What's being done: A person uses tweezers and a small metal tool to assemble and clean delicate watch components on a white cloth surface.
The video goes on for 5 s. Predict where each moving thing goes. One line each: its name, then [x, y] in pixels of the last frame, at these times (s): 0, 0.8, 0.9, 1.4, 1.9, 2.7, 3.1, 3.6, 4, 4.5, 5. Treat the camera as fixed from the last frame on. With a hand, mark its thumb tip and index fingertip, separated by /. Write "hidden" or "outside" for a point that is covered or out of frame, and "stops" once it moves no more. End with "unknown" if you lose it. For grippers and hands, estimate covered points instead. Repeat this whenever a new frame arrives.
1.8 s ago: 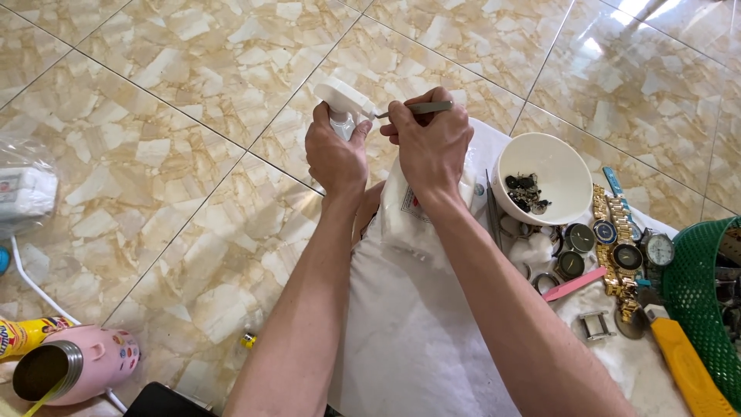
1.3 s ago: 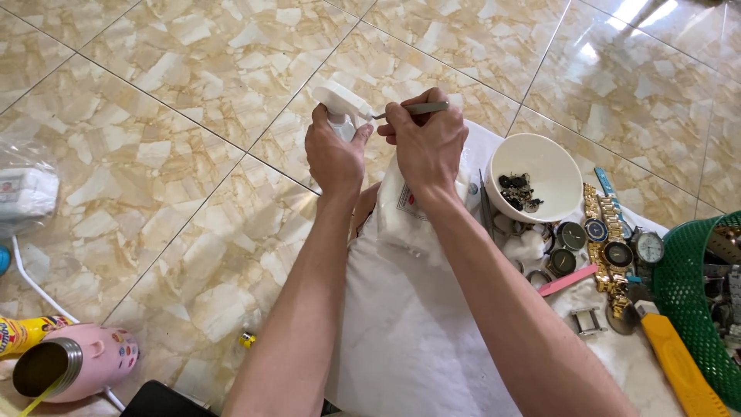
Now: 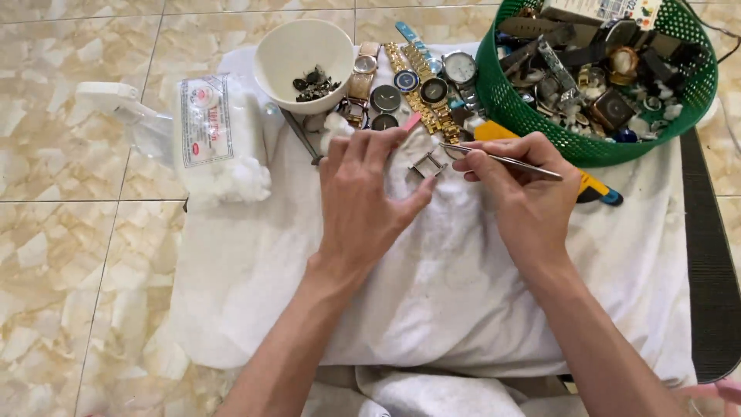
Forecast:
metal tweezers: [502, 160] [461, 203] [467, 200] [514, 199] [526, 223] [523, 214] [520, 211] [529, 210] [528, 205] [530, 196] [522, 192]
rectangular silver watch case: [427, 168] [415, 176] [420, 177] [448, 188] [472, 201] [469, 195] stops
small white cotton wad: [438, 141] [419, 181] [421, 184] [450, 186] [475, 205] [468, 199] [467, 200] [474, 203] [474, 203] [479, 199] [476, 192]
left hand: [430, 180]/[405, 130] [424, 191]/[413, 140] [426, 192]/[416, 142] [449, 204]/[444, 147] [470, 213]/[479, 164] [464, 208]/[470, 155] [465, 209]/[469, 156] [461, 207]/[467, 162] [464, 207]/[465, 163] stops
right hand: [474, 158]/[491, 160] [431, 199]/[442, 198] [441, 200]/[448, 196] [488, 197]/[500, 194] [497, 220]/[512, 213] [494, 211]/[506, 207] [492, 207]/[502, 205] [504, 204]/[510, 203] [505, 201]/[508, 201] [507, 195]/[511, 196] [498, 192]/[499, 193]

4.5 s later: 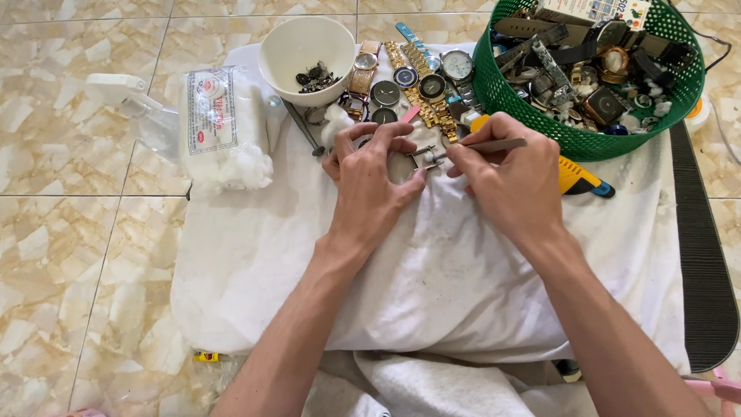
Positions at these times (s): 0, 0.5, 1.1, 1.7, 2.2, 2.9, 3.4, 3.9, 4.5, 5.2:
metal tweezers: [479, 148] [470, 146] [479, 148] [489, 153] [487, 155] [486, 155] [487, 149] [485, 160] [506, 146] [496, 149]
rectangular silver watch case: [423, 159] [425, 157] [423, 158] [418, 153] [418, 152] [418, 151] [423, 150] [423, 155] [429, 141] [433, 141]
small white cotton wad: [430, 160] [425, 154] [431, 163] [425, 161] [423, 162] [423, 154] [424, 157] [422, 164] [435, 133] [434, 133]
left hand: [426, 172]/[415, 127] [427, 173]/[415, 129] [425, 174]/[412, 122] [428, 165]/[411, 118] [431, 169]/[414, 113] [433, 165]/[409, 108] [428, 164]/[413, 111] [417, 164]/[413, 109] [420, 150]/[413, 97] [431, 153]/[413, 99]
right hand: [457, 151]/[460, 152] [446, 149]/[447, 150] [453, 154]/[456, 155] [464, 153]/[469, 155] [459, 155]/[466, 154] [457, 156]/[468, 153] [459, 148]/[471, 154] [456, 157]/[465, 159] [474, 144]/[480, 138] [460, 140]/[486, 149]

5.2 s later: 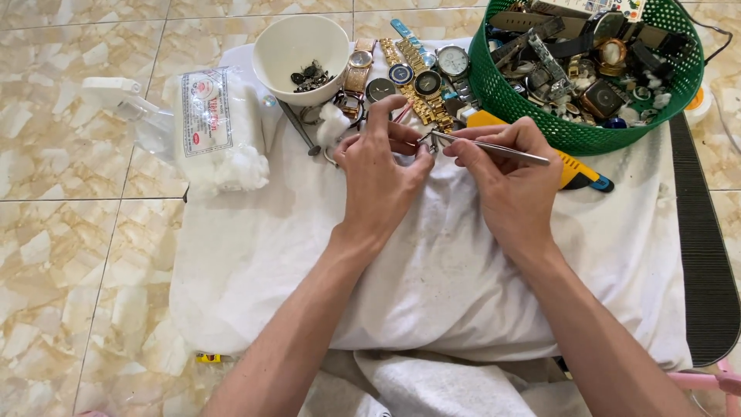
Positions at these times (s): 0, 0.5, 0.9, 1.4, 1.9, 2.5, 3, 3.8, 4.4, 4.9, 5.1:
metal tweezers: [490, 147] [487, 149] [485, 150] [491, 148] [484, 151] [479, 155] [480, 155] [483, 155] [478, 158] [477, 158] [482, 155]
right hand: [454, 139]/[480, 147] [450, 141]/[473, 150] [446, 143]/[470, 151] [457, 138]/[480, 149] [447, 142]/[473, 153] [446, 151]/[472, 159] [446, 146]/[470, 155] [452, 144]/[476, 153] [443, 151]/[469, 160] [441, 151]/[465, 158] [447, 146]/[471, 156]

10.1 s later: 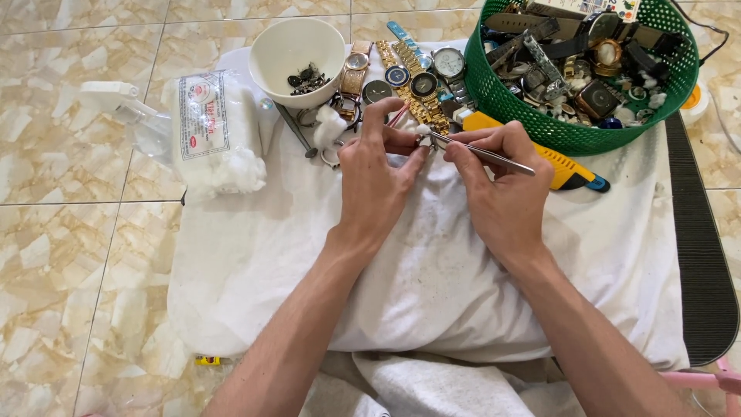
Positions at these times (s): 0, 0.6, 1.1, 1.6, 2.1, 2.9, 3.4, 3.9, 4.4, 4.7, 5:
left hand: [425, 151]/[402, 102] [426, 154]/[394, 95] [427, 155]/[395, 93] [423, 156]/[390, 90] [426, 149]/[422, 110] [425, 151]/[426, 129] [422, 152]/[401, 98] [421, 154]/[388, 84] stops

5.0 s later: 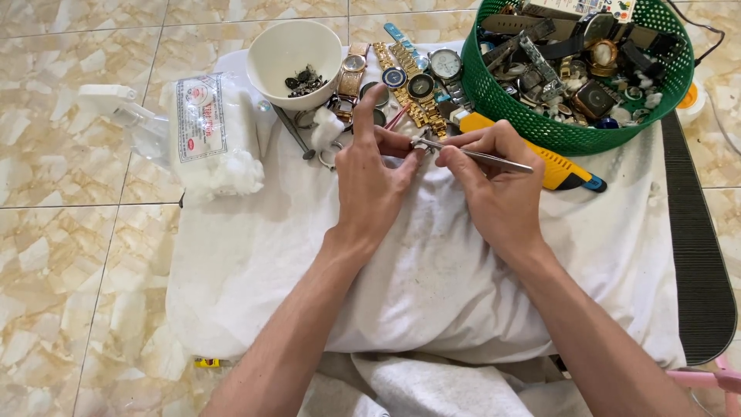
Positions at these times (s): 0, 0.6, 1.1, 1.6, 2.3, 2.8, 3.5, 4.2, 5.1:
metal tweezers: [477, 155] [480, 155] [492, 153] [487, 154] [483, 153] [490, 149] stops
left hand: [418, 156]/[378, 82] [423, 153]/[387, 85] [422, 156]/[390, 91] [422, 157]/[392, 95] [422, 156]/[390, 92] [426, 148]/[406, 96] stops
right hand: [442, 146]/[460, 160] [446, 150]/[461, 157] [461, 142]/[480, 152] [453, 142]/[472, 154] [451, 139]/[468, 150] [460, 133]/[477, 145] stops

